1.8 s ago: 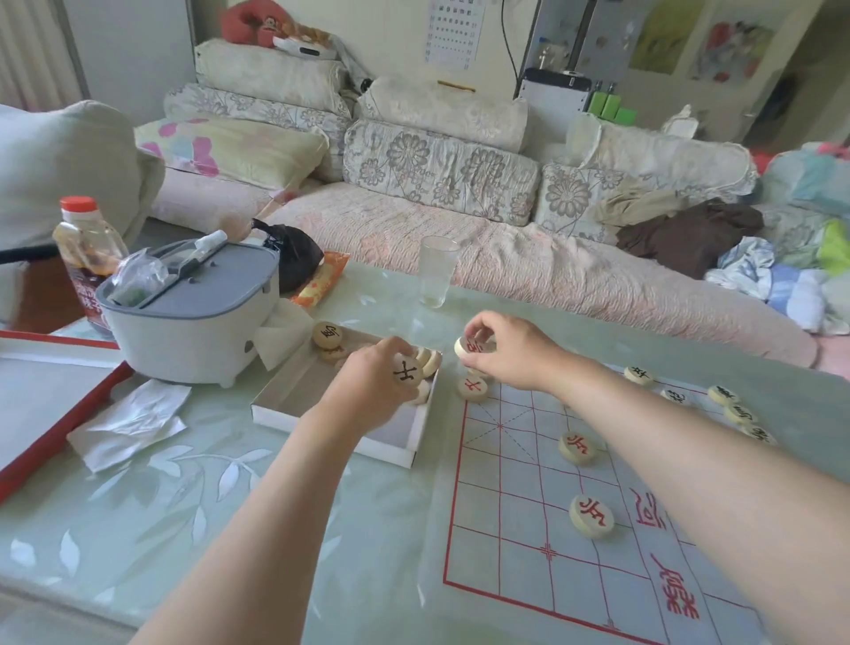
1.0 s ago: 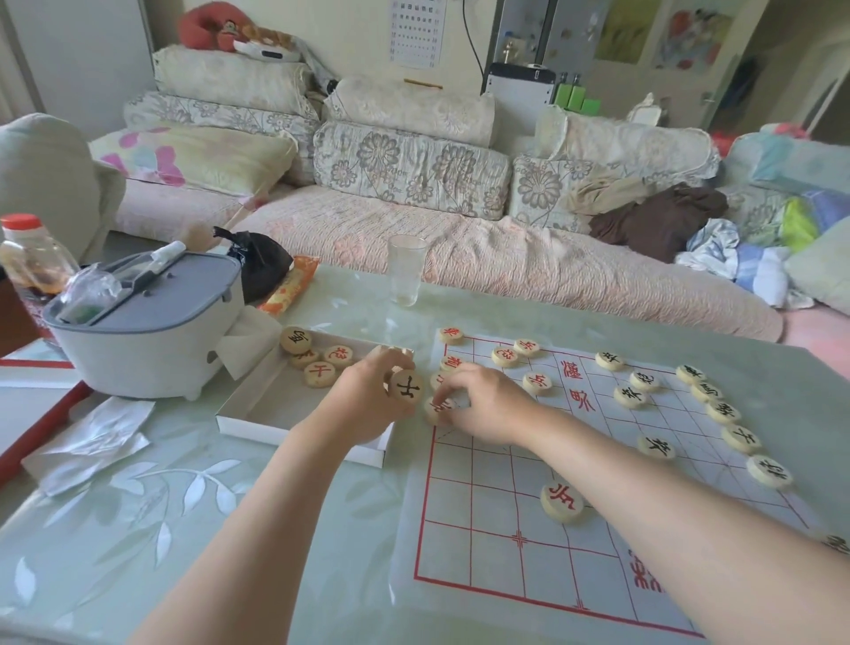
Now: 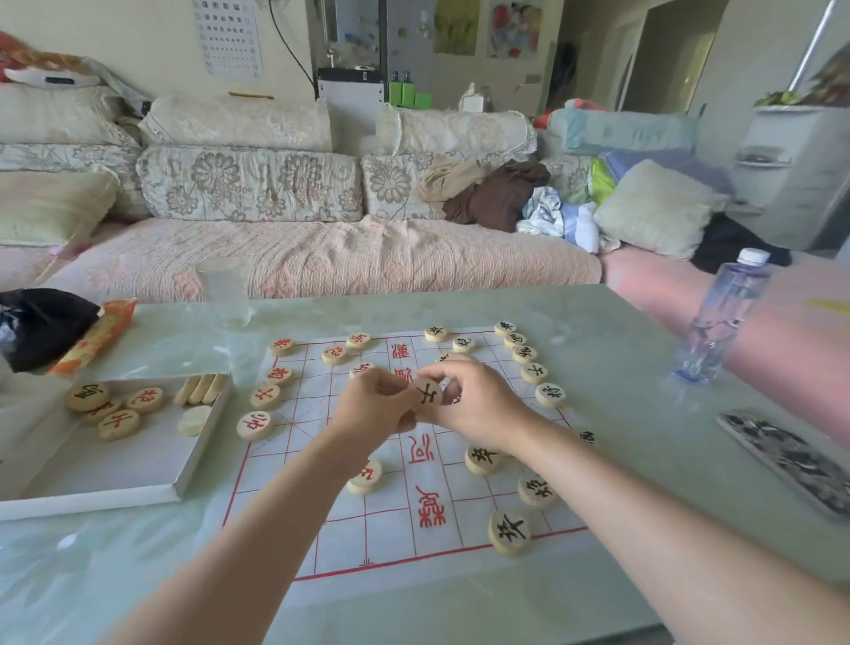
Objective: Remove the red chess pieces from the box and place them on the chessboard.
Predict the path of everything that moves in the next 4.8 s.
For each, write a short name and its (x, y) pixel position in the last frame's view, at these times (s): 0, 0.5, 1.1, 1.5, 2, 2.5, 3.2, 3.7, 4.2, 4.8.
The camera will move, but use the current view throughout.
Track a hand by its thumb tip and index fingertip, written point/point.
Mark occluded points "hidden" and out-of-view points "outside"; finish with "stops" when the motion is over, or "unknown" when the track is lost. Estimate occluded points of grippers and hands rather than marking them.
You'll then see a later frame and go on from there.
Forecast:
black advisor chess piece (士): (426, 394) (562, 397) (567, 409) (570, 416) stops
red horse chess piece (馬): (195, 420) (195, 420) (195, 420) (195, 420) hidden hidden (174, 439) (155, 447) (157, 425) (234, 430)
red chariot chess piece (車): (186, 390) (186, 390) (186, 390) (186, 390) (186, 390) (186, 390) (186, 390) (186, 394) (190, 382) (283, 419)
left hand: (418, 392)/(407, 391) (505, 452)/(506, 436) (497, 440)/(496, 429) (377, 418)/(378, 409) (185, 432)/(191, 417) (144, 442)/(148, 418) (162, 451)/(158, 417) (145, 447)/(142, 428) (156, 437)/(147, 404) (235, 445)/(242, 404)
right hand: (411, 413)/(413, 380) (560, 409)/(572, 398) (552, 394)/(551, 402) (434, 401)/(428, 407) (244, 414)/(234, 403) (175, 420)/(183, 403) (156, 424)/(165, 436) (175, 398)/(166, 389) (188, 377)/(169, 368) (254, 439)/(257, 419)

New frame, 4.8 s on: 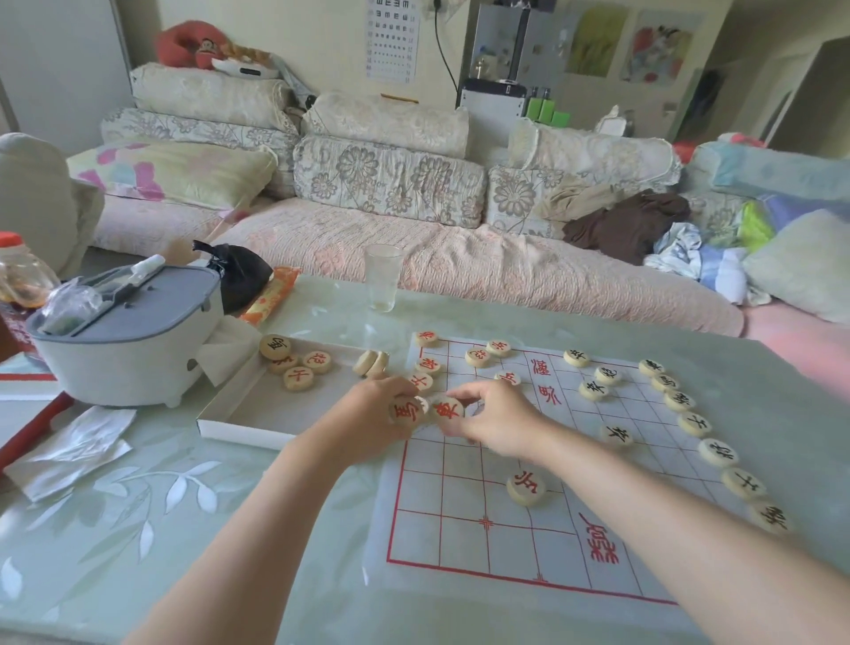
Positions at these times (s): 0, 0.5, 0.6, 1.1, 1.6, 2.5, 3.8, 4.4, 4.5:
red horse chess piece (馬): (406, 411) (406, 421) (405, 426) (402, 442) (434, 420) (433, 343) (421, 348) stops
red chariot chess piece (車): (448, 411) (406, 533) (398, 542) stops
red elephant chess piece (相): (379, 366) (379, 366) (379, 366) (379, 366) (379, 366) hidden hidden (360, 362) (353, 364)
left hand: (414, 426)/(420, 389) (412, 445)/(416, 403) (411, 452)/(415, 407) (410, 474)/(410, 421) (434, 433)/(441, 406) (430, 375)/(427, 368) (397, 352)/(396, 333) (322, 380)/(329, 356) (322, 378)/(331, 350)
right hand: (435, 425)/(436, 407) (410, 559)/(400, 502) (402, 566)/(390, 509) (430, 458)/(429, 447) (427, 446)/(433, 406) (427, 342)/(441, 339) (435, 344)/(428, 340) (355, 366)/(355, 358) (347, 360)/(358, 363)

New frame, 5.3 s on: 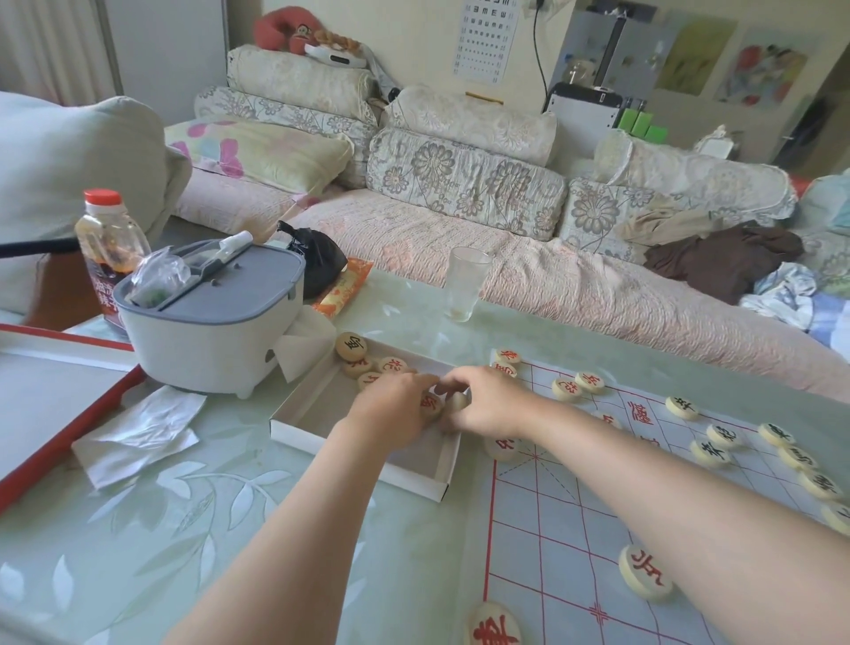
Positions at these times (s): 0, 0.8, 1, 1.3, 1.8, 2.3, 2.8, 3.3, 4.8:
red horse chess piece (馬): (429, 403) (475, 424) (502, 444) (531, 473) (543, 509) (524, 542) (493, 574) stops
red elephant chess piece (相): (456, 403) (558, 471) (575, 542) (573, 575) (598, 605) (588, 595) (579, 586) (572, 578) (496, 518)
left hand: (434, 412)/(438, 383) (486, 431)/(494, 398) (519, 468)/(518, 424) (544, 499)/(561, 457) (563, 525)/(543, 495) (534, 637)/(504, 565) (491, 578)/(499, 557) (498, 589)/(522, 563) (336, 414)/(349, 394)
right hand: (449, 414)/(435, 392) (559, 481)/(532, 452) (581, 543)/(560, 507) (579, 559)/(551, 536) (558, 554)/(554, 489) (529, 567)/(514, 508) (546, 568)/(510, 487) (559, 588)/(535, 532) (387, 399)/(391, 371)

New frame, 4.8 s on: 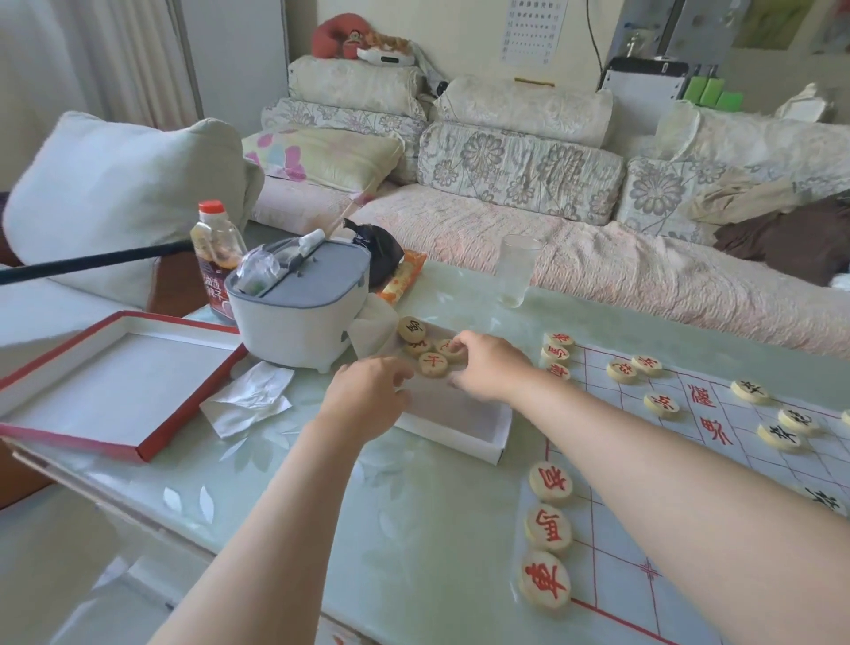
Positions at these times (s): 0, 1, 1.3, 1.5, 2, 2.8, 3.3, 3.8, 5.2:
red advisor chess piece (士): (433, 363) (430, 391) (436, 386) (457, 372) (566, 402) (617, 451) (588, 440) (551, 441) hidden
red cannon chess piece (炮): (452, 348) (442, 351) (453, 368) (488, 351) (642, 485) (641, 565) stops
red soldier chess piece (兵): (417, 347) (417, 347) (417, 347) (417, 347) (417, 347) (417, 347) (417, 347) (417, 347) (421, 374)
left hand: (401, 385)/(412, 368) (427, 384)/(417, 372) (439, 373)/(426, 374) (457, 363)/(447, 365) (585, 418)/(576, 380) (629, 467)/(616, 439) (534, 424)/(549, 410) (543, 455)/(535, 410) (407, 369)/(404, 342)
right hand: (445, 374)/(447, 350) (449, 354)/(441, 341) (444, 366)/(455, 355) (481, 361)/(484, 338) (640, 500)/(635, 470) (634, 483)/(631, 431) (579, 440)/(591, 421) (546, 430)/(554, 434) (423, 385)/(411, 366)

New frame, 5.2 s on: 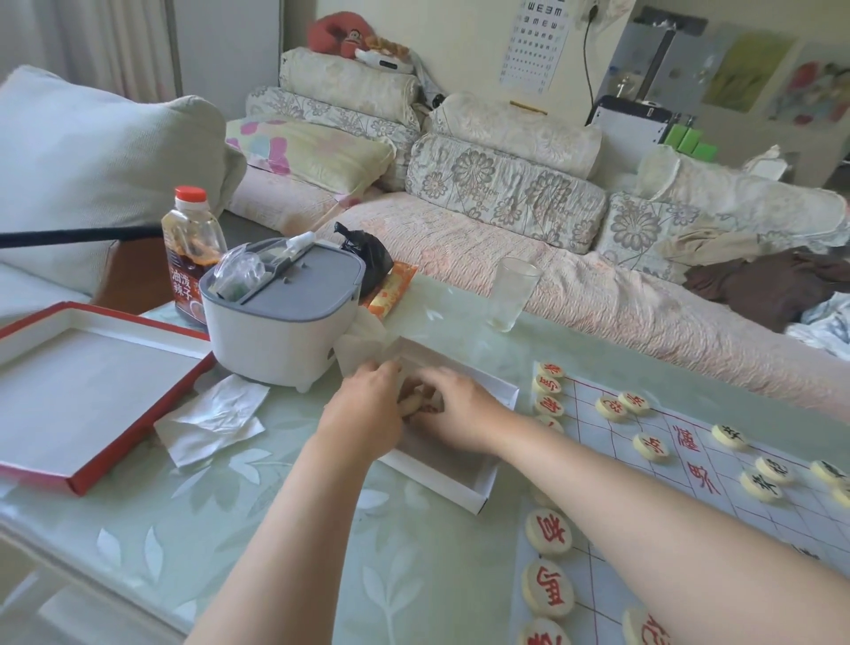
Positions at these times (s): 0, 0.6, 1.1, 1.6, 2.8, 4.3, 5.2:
black horse chess piece (馬): hidden (420, 411) (549, 428) (629, 521) (803, 596) outside outside
red soldier chess piece (兵): (413, 402) (459, 428) (632, 455) (726, 617) outside outside outside
left hand: (401, 397)/(398, 365) (433, 421)/(419, 394) (579, 456)/(570, 414) (663, 552)/(676, 516) outside/(843, 596) outside outside
right hand: (416, 415)/(403, 393) (448, 433)/(449, 398) (625, 460)/(622, 435) outside/(733, 601) outside outside outside

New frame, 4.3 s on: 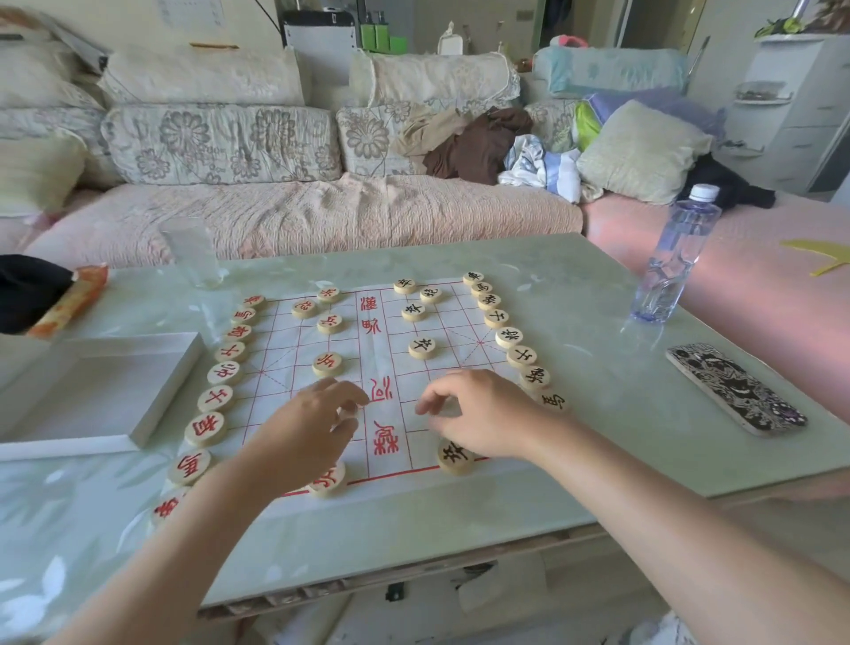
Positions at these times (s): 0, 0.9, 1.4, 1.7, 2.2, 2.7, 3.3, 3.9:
left hand: (355, 414)/(371, 401) (289, 478)/(300, 449) (278, 464)/(279, 419) (280, 461)/(280, 419) (288, 425)/(287, 387) (315, 415)/(319, 379) (307, 381)/(304, 352) (322, 368)/(317, 336)
right hand: (430, 417)/(419, 412) (300, 503)/(312, 447) (309, 504)/(300, 452) (309, 505)/(303, 453) (305, 410)/(315, 390) (313, 423)/(310, 395) (331, 363)/(330, 348) (316, 366)/(328, 336)

